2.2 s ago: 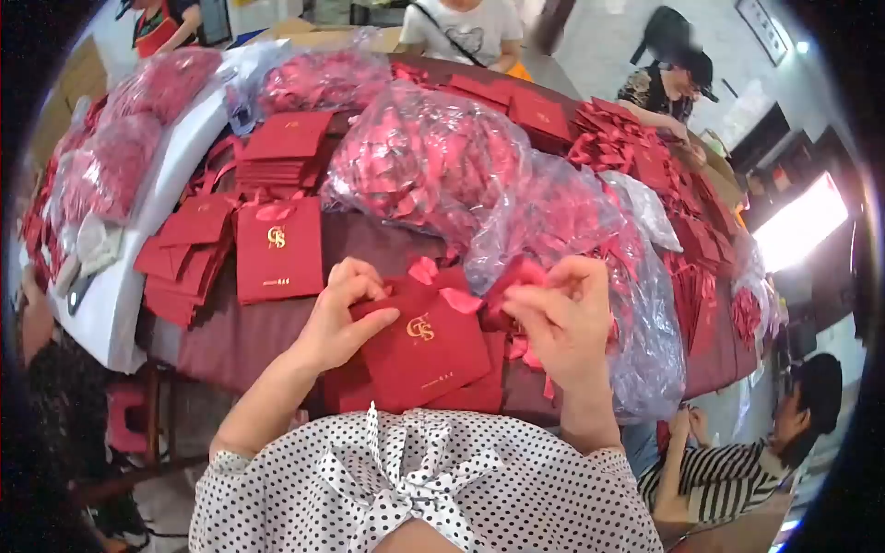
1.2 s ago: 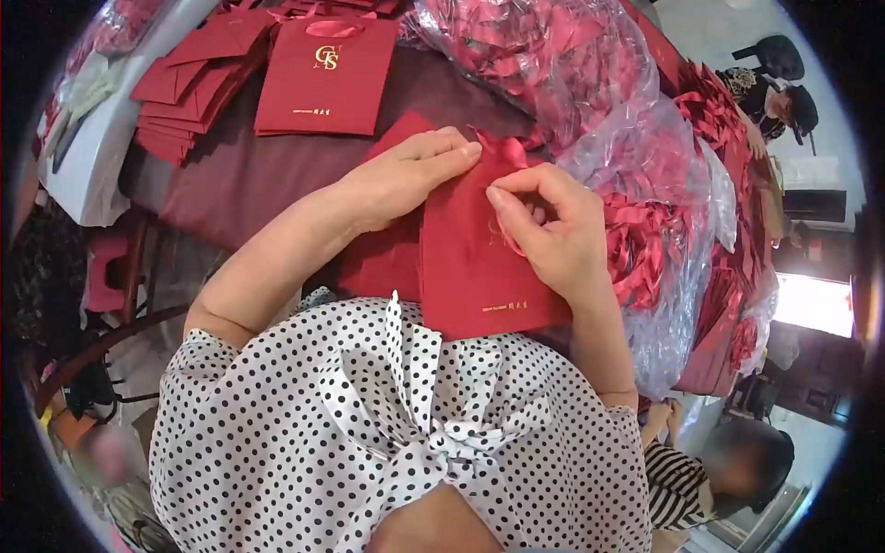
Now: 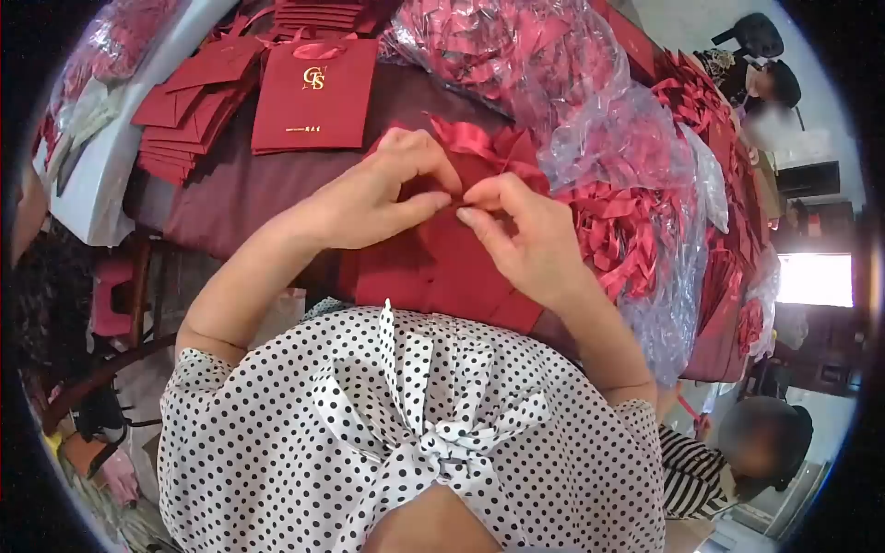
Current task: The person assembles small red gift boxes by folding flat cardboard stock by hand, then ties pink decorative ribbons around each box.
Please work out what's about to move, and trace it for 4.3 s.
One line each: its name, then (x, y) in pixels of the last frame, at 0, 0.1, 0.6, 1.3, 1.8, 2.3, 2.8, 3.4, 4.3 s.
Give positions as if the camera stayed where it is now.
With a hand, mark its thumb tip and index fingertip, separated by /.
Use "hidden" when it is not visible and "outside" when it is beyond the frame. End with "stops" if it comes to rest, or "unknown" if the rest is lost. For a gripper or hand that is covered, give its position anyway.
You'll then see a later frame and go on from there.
red paper gift bag with gold logo: (477, 252) (470, 251) (474, 252) (491, 251) (465, 162) (294, 100) (313, 110) stops
red paper gift bag with gold logo: hidden hidden hidden hidden (497, 278) (497, 278) (539, 272) (495, 248) (460, 257)
pink satin ribbon: (473, 145) (475, 149) (479, 138) (483, 198) (483, 53) (285, 48) (308, 57) stops
left hand: (442, 185)/(437, 187) (442, 200)/(436, 200) (462, 227)/(459, 222) (476, 142)/(478, 141) (373, 80)/(377, 66) (284, 87)/(255, 53) (498, 234)/(528, 200) (424, 202)/(434, 177) (482, 222)/(480, 208)
right hand: (468, 203)/(476, 184) (466, 214)/(477, 200) (495, 215)/(501, 205) (486, 246)/(492, 231) (522, 181)/(520, 177) (488, 54)/(498, 30) (642, 265)/(641, 265) (600, 240)/(603, 240) (506, 240)/(504, 227)

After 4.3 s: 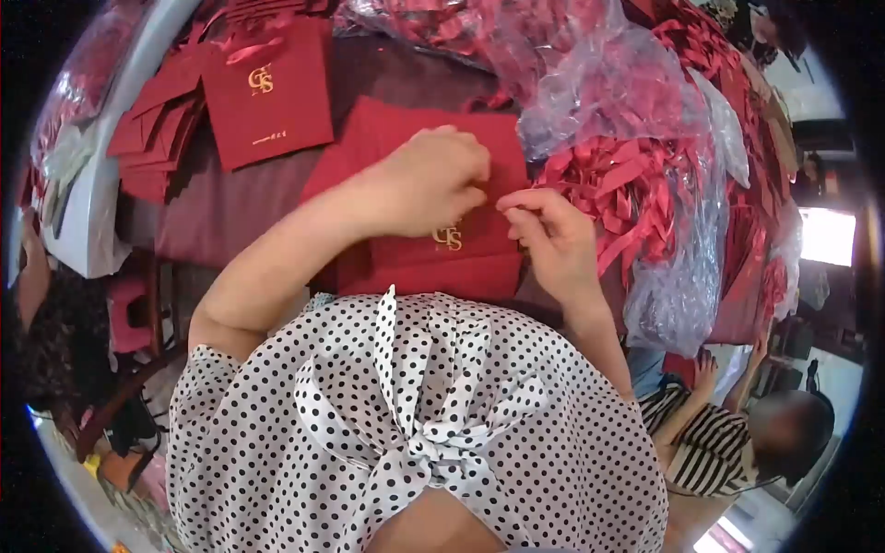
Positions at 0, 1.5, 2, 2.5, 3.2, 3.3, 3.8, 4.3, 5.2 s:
red paper gift bag with gold logo: (445, 241) (426, 259) (469, 266) (451, 280) (453, 249) (446, 238) (461, 239) (458, 225) (481, 258)
pink satin ribbon: (532, 207) (470, 204) (480, 178) hidden hidden hidden (447, 153) (492, 181) (476, 149)
left hand: (473, 197)/(470, 181) (482, 184)/(461, 185) (466, 185)/(461, 182) (447, 189)/(460, 191) (441, 197)/(453, 185) (435, 200)/(450, 194) (400, 141)/(397, 101) (426, 212)/(403, 201) (448, 218)/(430, 201)
right hand: (500, 217)/(497, 202) (490, 203)/(502, 202) (493, 178)/(498, 169) (457, 221)/(478, 191) (467, 219)/(482, 184) (461, 220)/(479, 187) (474, 214)/(492, 188) (530, 287)/(516, 260) (456, 208)/(458, 188)

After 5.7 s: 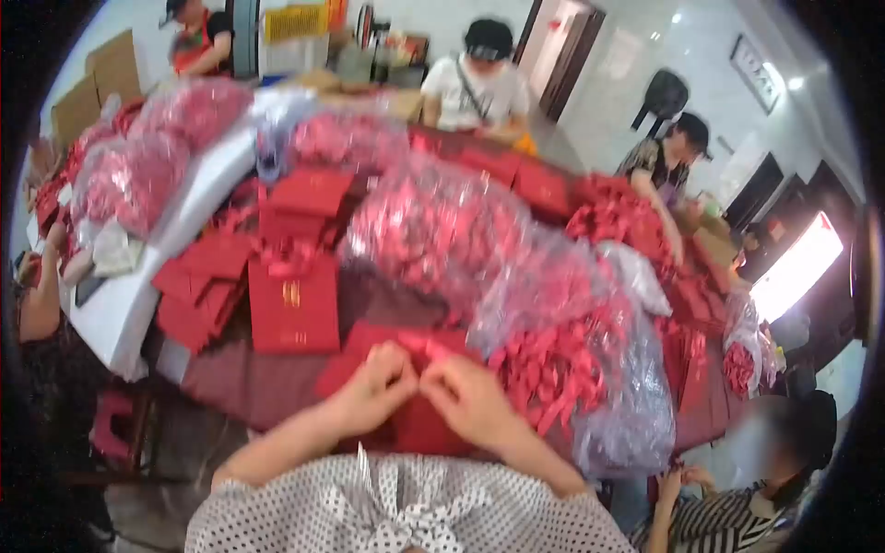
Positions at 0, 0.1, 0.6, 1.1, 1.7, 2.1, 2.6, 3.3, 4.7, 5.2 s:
red paper gift bag with gold logo: (422, 408) (425, 391) (424, 429) (414, 433) (407, 431) (403, 432) (405, 419) (483, 437) (430, 432) (405, 423)
pink satin ribbon: (429, 347) (430, 321) (421, 377) (424, 385) (432, 374) (434, 370) (405, 382) (509, 348) (432, 368) (407, 356)
pink satin ribbon: hidden hidden hidden hidden hidden hidden hidden hidden (482, 399) (449, 383)
left hand: (404, 427)/(398, 424) (409, 408)/(399, 408) (407, 390)/(408, 398) (407, 397)/(400, 398) (398, 403)/(398, 403) (404, 418)/(405, 415) (408, 398)/(406, 401) (465, 411)/(474, 392) (418, 386)/(414, 383) (398, 390)/(404, 382)
right hand: (418, 426)/(418, 419) (422, 407)/(427, 404) (427, 400)/(426, 395) (421, 413)/(423, 409) (407, 416)/(415, 403) (413, 425)/(416, 411) (416, 429)/(426, 406) (558, 382)/(509, 386) (489, 403)/(490, 398) (431, 385)/(433, 380)

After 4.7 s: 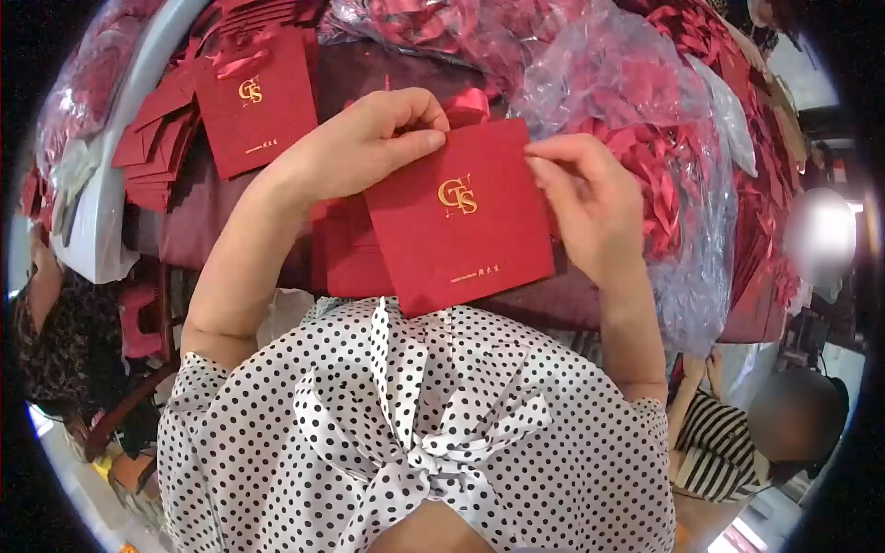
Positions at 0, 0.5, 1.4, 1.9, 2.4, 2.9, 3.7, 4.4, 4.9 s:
red paper gift bag with gold logo: (460, 214) (420, 200) (412, 200) (413, 201) (414, 207) (417, 198) (409, 205) (407, 198) (401, 203)
pink satin ribbon: (467, 105) (420, 84) (415, 84) (417, 82) (413, 84) (401, 85) (394, 92) stops
pink satin ribbon: (553, 166) (497, 130) (494, 143) (496, 140) (474, 101) (537, 132) (471, 135) (456, 131) (487, 124)
left hand: (442, 134)/(437, 131) (407, 142)/(417, 129) (407, 146)/(415, 124) (415, 132)/(414, 118) (419, 133)/(409, 131) (410, 117)/(402, 120) (400, 118)/(399, 124) stops
right hand: (565, 176)/(568, 167) (464, 133)/(469, 125) (465, 143)/(463, 126) (457, 133)/(462, 122) (439, 133)/(448, 129) (438, 144)/(433, 128) (426, 129)/(435, 122) (419, 116)/(433, 111) (438, 129)/(443, 122)

